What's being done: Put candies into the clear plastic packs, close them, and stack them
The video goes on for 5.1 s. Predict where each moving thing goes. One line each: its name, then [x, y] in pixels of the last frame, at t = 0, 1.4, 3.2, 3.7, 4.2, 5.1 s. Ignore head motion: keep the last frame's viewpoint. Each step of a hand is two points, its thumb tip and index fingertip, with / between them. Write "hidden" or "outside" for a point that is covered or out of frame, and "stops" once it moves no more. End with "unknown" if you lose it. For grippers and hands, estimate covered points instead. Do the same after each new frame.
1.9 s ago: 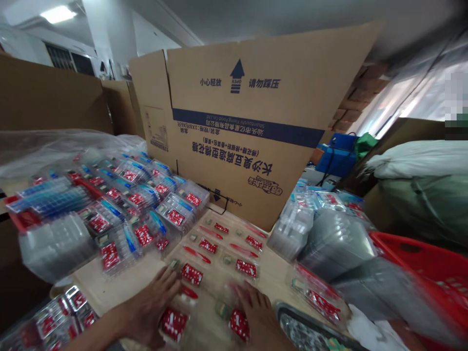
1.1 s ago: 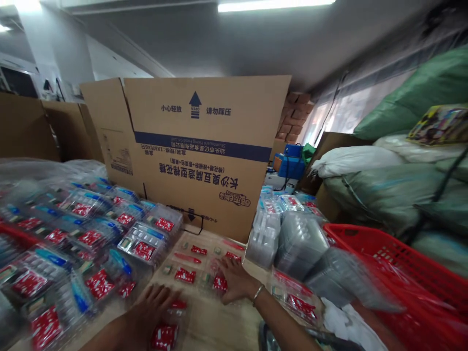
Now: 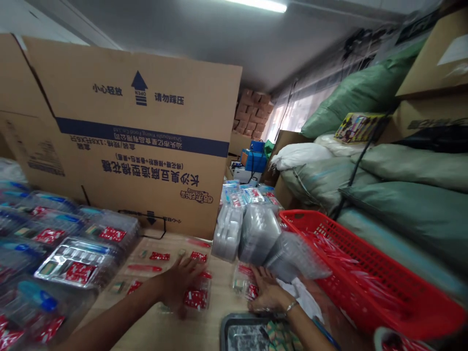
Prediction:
clear plastic pack with red candies: [194, 295] [189, 300] [194, 301] [170, 308] [157, 243] [156, 240]
clear plastic pack with red candies: [132, 285] [131, 308] hidden hidden hidden hidden
left hand: [185, 324]/[205, 267] [123, 326]/[141, 314] [169, 299]/[171, 279] [145, 298]/[146, 285] [141, 238]/[139, 235] [157, 245]/[149, 234]
right hand: [254, 311]/[250, 267] [249, 301]/[234, 258] [207, 285]/[219, 273] [186, 294]/[196, 278] [171, 237]/[170, 233] [190, 264]/[195, 242]

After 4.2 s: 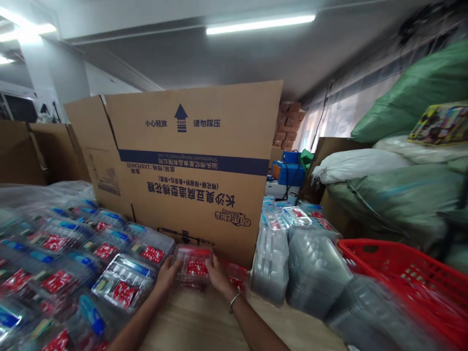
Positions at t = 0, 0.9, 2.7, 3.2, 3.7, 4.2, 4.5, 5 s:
clear plastic pack with red candies: [193, 265] [192, 261] [191, 258] [189, 259] [194, 257] [186, 268] stops
clear plastic pack with red candies: [235, 278] [224, 279] [227, 277] [224, 275] [230, 278] [226, 280] [225, 286] [222, 295]
left hand: [178, 258]/[176, 253] [193, 268]/[185, 254] [204, 281]/[206, 261] [197, 275]/[201, 266] unknown
right hand: [207, 260]/[205, 254] [227, 296]/[231, 268] [226, 301]/[218, 280] [234, 286]/[224, 274] outside/[241, 344] [213, 304]/[204, 287] [197, 275]/[198, 261] [197, 274]/[204, 268]

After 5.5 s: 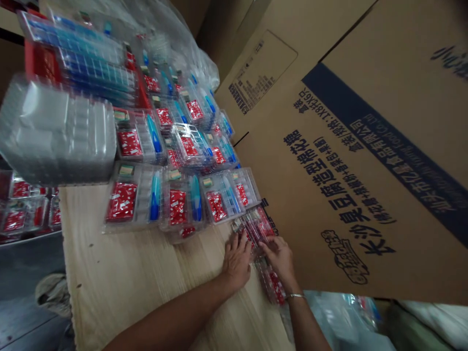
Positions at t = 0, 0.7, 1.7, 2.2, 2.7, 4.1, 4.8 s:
clear plastic pack with red candies: [273, 282] [272, 274] [271, 279] [268, 276] [274, 264] [272, 285] [272, 285]
left hand: [244, 266]/[252, 245] [242, 262]/[253, 243] [242, 257]/[247, 234] [241, 257]/[246, 234] [240, 252]/[246, 242] [241, 261]/[248, 238] [241, 261]/[250, 239]
right hand: [261, 242]/[264, 242] [266, 276]/[277, 253] [269, 288]/[278, 256] [263, 289]/[277, 257] [261, 262]/[274, 244] [265, 240]/[267, 243] [265, 239]/[266, 243]

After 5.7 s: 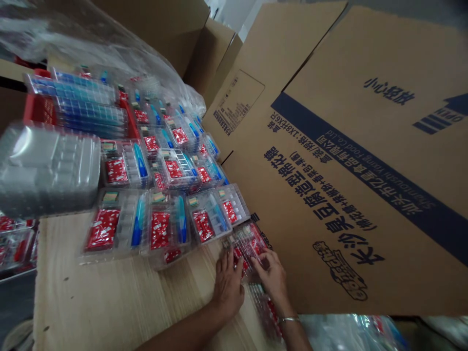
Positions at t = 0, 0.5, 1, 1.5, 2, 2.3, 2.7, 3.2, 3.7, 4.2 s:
left hand: [236, 285]/[243, 259] [236, 288]/[244, 260] [237, 289]/[243, 260] [243, 290]/[244, 261] [247, 294]/[247, 261] [246, 304]/[251, 264] [248, 297]/[248, 262] [249, 295]/[249, 261] [244, 293]/[251, 261] [242, 292]/[250, 260]

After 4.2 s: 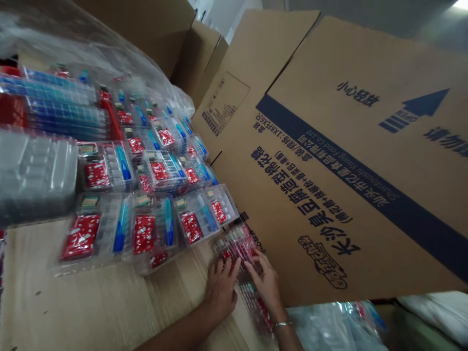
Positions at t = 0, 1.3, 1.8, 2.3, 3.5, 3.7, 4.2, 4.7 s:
clear plastic pack with red candies: [258, 308] [258, 308] [260, 306] [263, 303] [254, 304] [251, 300] [253, 305] [259, 301]
left hand: [233, 292]/[240, 259] [226, 261]/[228, 258] [232, 272]/[233, 275] [230, 269]/[232, 269] [230, 271]/[233, 271] [230, 270]/[233, 271] [229, 269]/[233, 269] [221, 266]/[225, 265]

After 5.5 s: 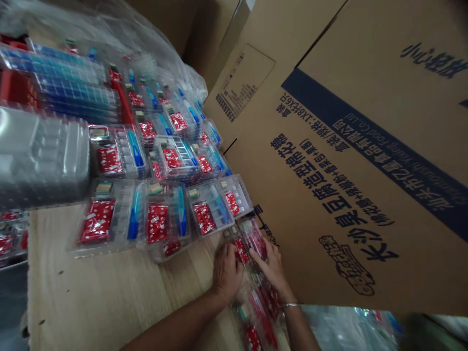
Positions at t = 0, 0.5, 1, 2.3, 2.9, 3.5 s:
clear plastic pack with red candies: [249, 243] [248, 244] [252, 241] [256, 237] [252, 238] [239, 252]
clear plastic pack with red candies: [269, 297] [269, 297] [270, 287] [306, 311] [301, 303] [294, 341]
left hand: [235, 262]/[240, 257] [236, 263]/[240, 254] [236, 256]/[237, 239] [272, 277]/[273, 263] [256, 257]/[257, 246] [234, 273]/[246, 262]
right hand: [253, 250]/[261, 238] [257, 250]/[263, 240] [262, 293]/[271, 269] [297, 323]/[292, 304] [282, 291]/[285, 283] [273, 318]/[275, 301]

